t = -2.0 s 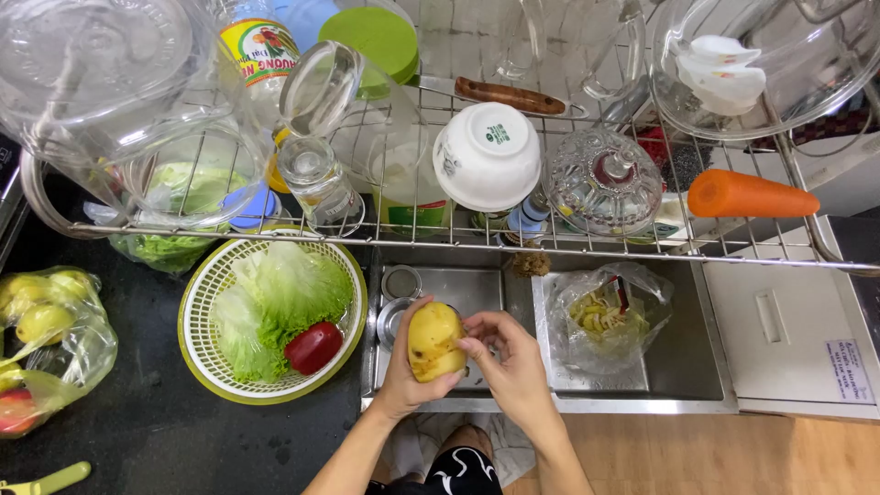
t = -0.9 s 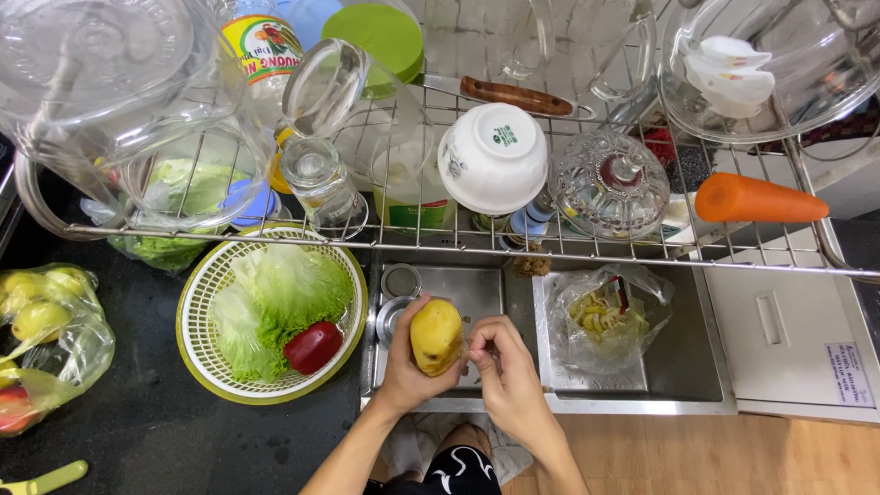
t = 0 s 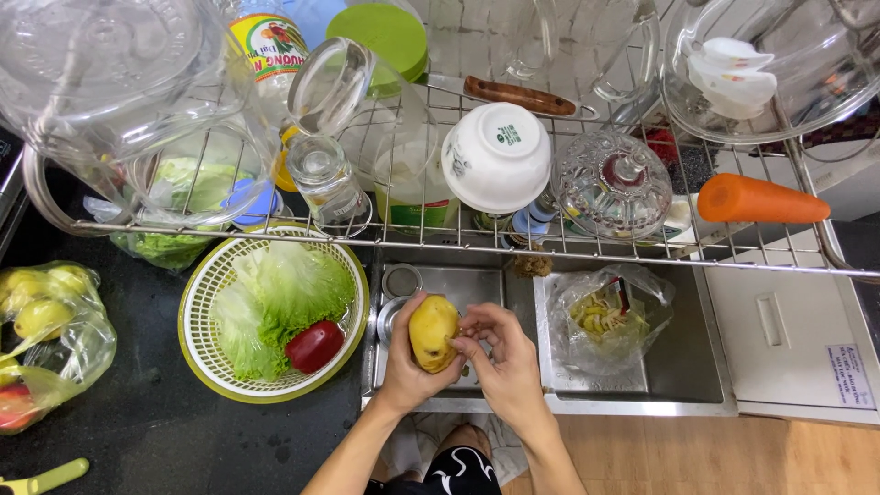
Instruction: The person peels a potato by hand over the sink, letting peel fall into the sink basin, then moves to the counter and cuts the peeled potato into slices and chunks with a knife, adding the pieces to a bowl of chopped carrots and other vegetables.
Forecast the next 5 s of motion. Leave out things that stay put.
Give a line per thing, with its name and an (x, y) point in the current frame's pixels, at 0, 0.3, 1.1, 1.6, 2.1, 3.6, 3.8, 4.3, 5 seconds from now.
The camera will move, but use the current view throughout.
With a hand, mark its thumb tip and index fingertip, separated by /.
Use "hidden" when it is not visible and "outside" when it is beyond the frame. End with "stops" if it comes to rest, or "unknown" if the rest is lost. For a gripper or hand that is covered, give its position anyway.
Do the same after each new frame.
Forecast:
yellow potato: (435, 333) (435, 333) (435, 332) (433, 327) (429, 325) (425, 317) (425, 318) (439, 326) (431, 323)
left hand: (462, 359)/(423, 296) (463, 359)/(425, 296) (465, 356)/(424, 294) (462, 351)/(419, 291) (468, 376)/(416, 288) (444, 368)/(405, 280) (434, 366)/(412, 289) (479, 382)/(426, 286) (394, 306)/(438, 296)
right hand: (458, 344)/(469, 309) (458, 342)/(471, 305) (459, 340)/(481, 298) (461, 342)/(470, 322) (451, 341)/(462, 319) (480, 338)/(483, 336) (482, 331)/(491, 317) (455, 333)/(464, 309) (478, 328)/(481, 311)

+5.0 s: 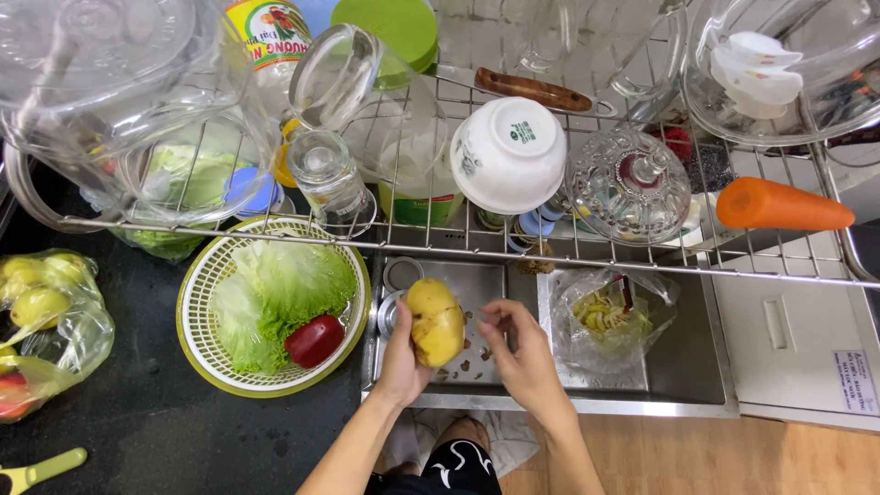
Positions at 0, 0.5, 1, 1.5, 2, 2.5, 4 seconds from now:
yellow potato: (435, 322) (432, 333) (434, 328) (429, 327) (430, 329) (430, 328) (469, 310)
left hand: (397, 304)/(442, 294) (417, 334)/(434, 290) (420, 327)/(432, 287) (413, 325)/(423, 286) (419, 330)/(424, 288) (428, 336)/(424, 291) (445, 287)/(478, 281)
right hand: (482, 328)/(486, 311) (464, 329)/(461, 324) (467, 322)/(460, 320) (470, 321)/(461, 317) (463, 321)/(456, 317) (454, 327)/(456, 327) (569, 213)/(569, 216)

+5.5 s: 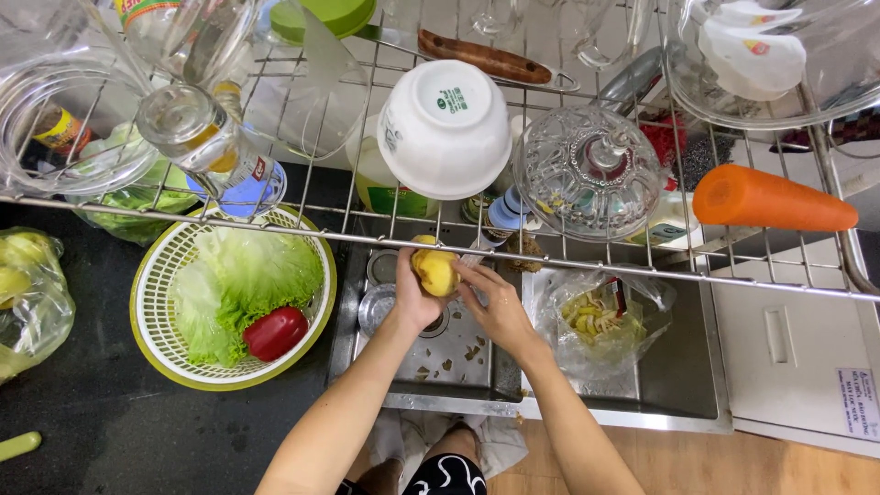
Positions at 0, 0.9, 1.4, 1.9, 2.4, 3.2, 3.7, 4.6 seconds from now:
right hand: (461, 291)/(456, 265) (468, 290)/(465, 274) (468, 288)/(466, 268) (470, 291)/(467, 275) (470, 284)/(466, 266) (473, 288)/(467, 273) (471, 286)/(469, 269) (463, 262)/(465, 262)

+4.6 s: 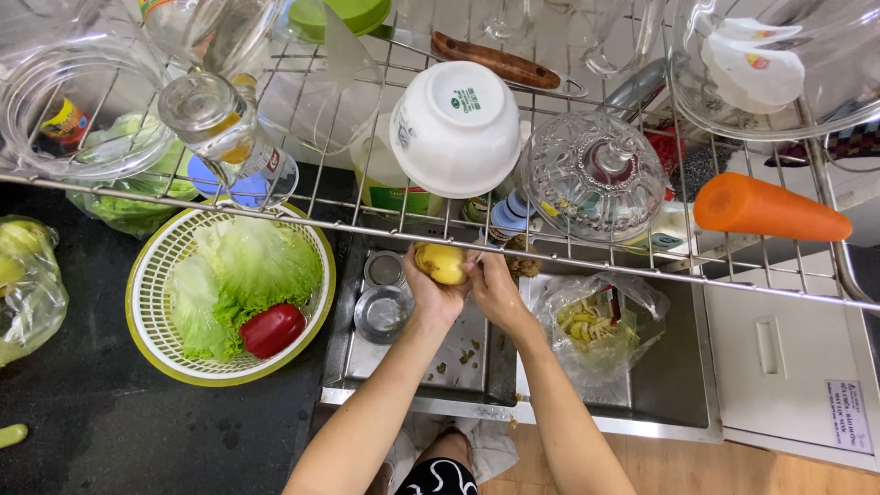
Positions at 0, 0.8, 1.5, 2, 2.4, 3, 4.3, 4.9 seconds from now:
left hand: (412, 249)/(444, 239) (408, 244)/(438, 236) (423, 237)/(418, 243) (434, 241)/(416, 252) (439, 239)/(416, 250) (444, 246)/(422, 255) (446, 246)/(423, 248) (444, 243)/(417, 248)

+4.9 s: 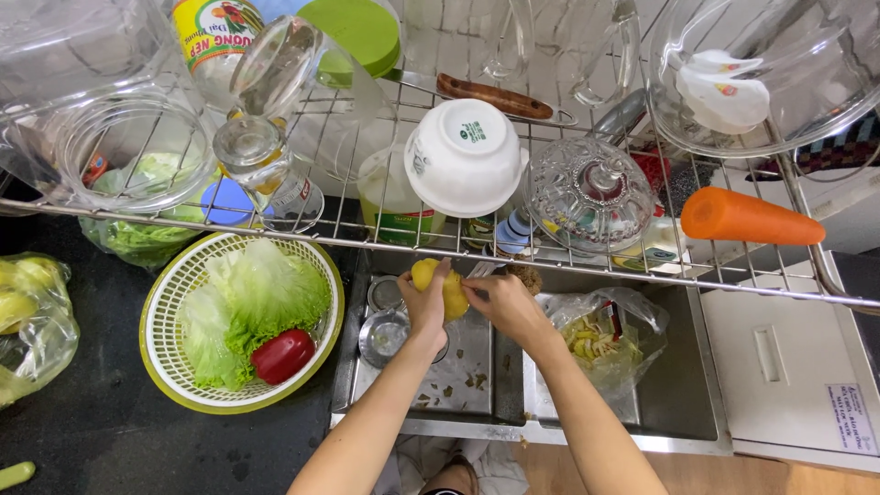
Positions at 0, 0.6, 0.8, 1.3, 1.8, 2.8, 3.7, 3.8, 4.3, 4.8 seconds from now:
yellow potato: (441, 287) (445, 292) (447, 290) (450, 290) (452, 296) (437, 324) (408, 336) stops
left hand: (445, 263)/(420, 269) (438, 270)/(439, 265) (434, 268)/(441, 263) (442, 266)/(442, 264) (444, 274)/(451, 263) (432, 302)/(437, 292) (422, 358)/(398, 304) (422, 358)/(397, 304) (417, 358)/(395, 305) (407, 355)/(392, 301)
right hand: (468, 294)/(466, 282) (490, 277)/(494, 266) (471, 293)/(470, 276) (473, 285)/(472, 276) (490, 274)/(498, 267) (553, 241)/(541, 241) (431, 353)/(434, 335) (430, 354)/(433, 335) (430, 350)/(434, 333) (423, 353)/(425, 327)

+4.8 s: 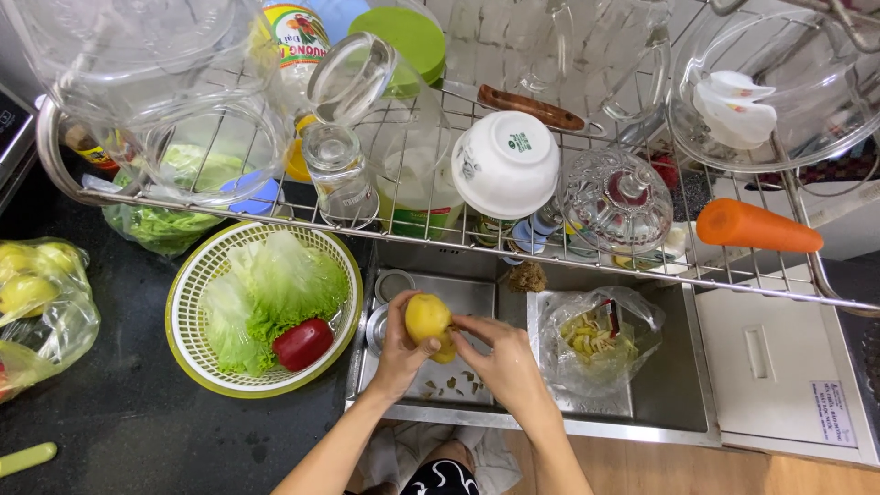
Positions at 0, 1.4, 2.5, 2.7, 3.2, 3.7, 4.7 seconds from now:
yellow potato: (430, 325) (431, 322) (432, 316) (432, 316) (436, 316) (442, 332) (451, 350)
left hand: (438, 343)/(418, 293) (437, 336)/(416, 292) (446, 347)/(424, 292) (448, 346)/(425, 291) (453, 343)/(434, 287) (441, 336)/(449, 292) (451, 339)/(474, 307)
right hand: (456, 341)/(456, 317) (457, 326)/(461, 309) (449, 330)/(458, 313) (445, 330)/(459, 312) (458, 324)/(464, 310) (469, 336)/(472, 329) (497, 349)/(485, 336)

